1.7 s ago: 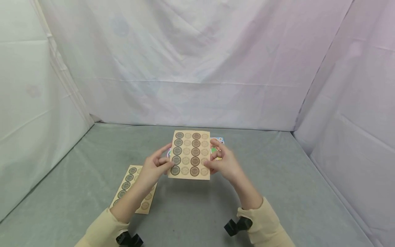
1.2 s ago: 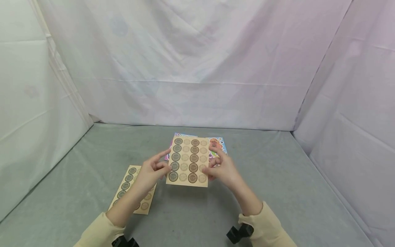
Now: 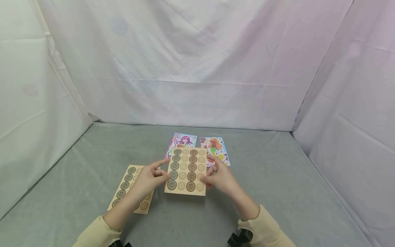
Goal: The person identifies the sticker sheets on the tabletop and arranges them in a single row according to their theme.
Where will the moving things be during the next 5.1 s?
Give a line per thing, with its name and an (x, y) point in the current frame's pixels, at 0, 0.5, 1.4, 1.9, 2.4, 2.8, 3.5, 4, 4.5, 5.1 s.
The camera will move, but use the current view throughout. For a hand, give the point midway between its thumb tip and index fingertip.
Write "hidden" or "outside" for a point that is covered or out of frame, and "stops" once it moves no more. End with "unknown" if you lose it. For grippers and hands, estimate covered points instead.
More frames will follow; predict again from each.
tan round-sticker sheet: (187, 171) (186, 178) (182, 185) (181, 188) (181, 191) stops
left hand: (170, 169) (169, 176) (167, 184) (166, 188) (167, 188) (167, 188) (167, 188) (167, 188) (167, 188) (168, 184)
right hand: (204, 168) (201, 173) (197, 181) (196, 186) stops

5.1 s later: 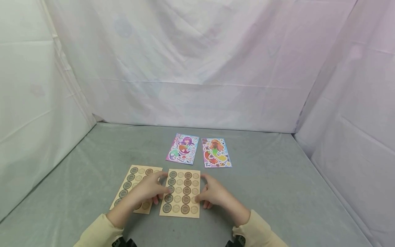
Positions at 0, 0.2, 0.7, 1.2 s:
left hand: (170, 184) (169, 181) (169, 171) (171, 161)
right hand: (198, 188) (199, 185) (202, 178) (207, 171)

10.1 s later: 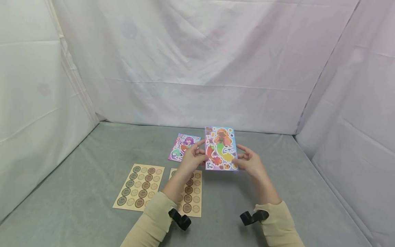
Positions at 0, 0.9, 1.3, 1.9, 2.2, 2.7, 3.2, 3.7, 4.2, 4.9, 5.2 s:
orange-haired mermaid sticker sheet: (221, 148) (228, 152) (230, 157) (231, 163) (232, 166) (233, 171) (234, 174) (234, 178) (235, 182) (235, 186) (235, 188)
left hand: (207, 149) (213, 152) (215, 156) (216, 162) (217, 164) (217, 169) (218, 172) (218, 174) (219, 178) (219, 181) (219, 183)
right hand: (237, 154) (244, 152) (246, 157) (248, 162) (248, 165) (248, 169) (250, 171) (249, 174) (250, 177) (250, 179) (250, 181)

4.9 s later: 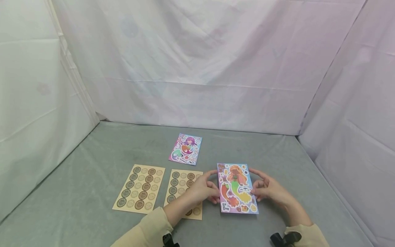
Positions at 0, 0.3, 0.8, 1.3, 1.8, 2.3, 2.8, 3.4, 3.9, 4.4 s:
orange-haired mermaid sticker sheet: (236, 188) (237, 190) (237, 194) (236, 195) (236, 196) stops
left hand: (220, 183) (220, 185) (221, 189) (220, 190) stops
right hand: (252, 181) (252, 183) (252, 186) (251, 186) (251, 188) (251, 187) (249, 190) stops

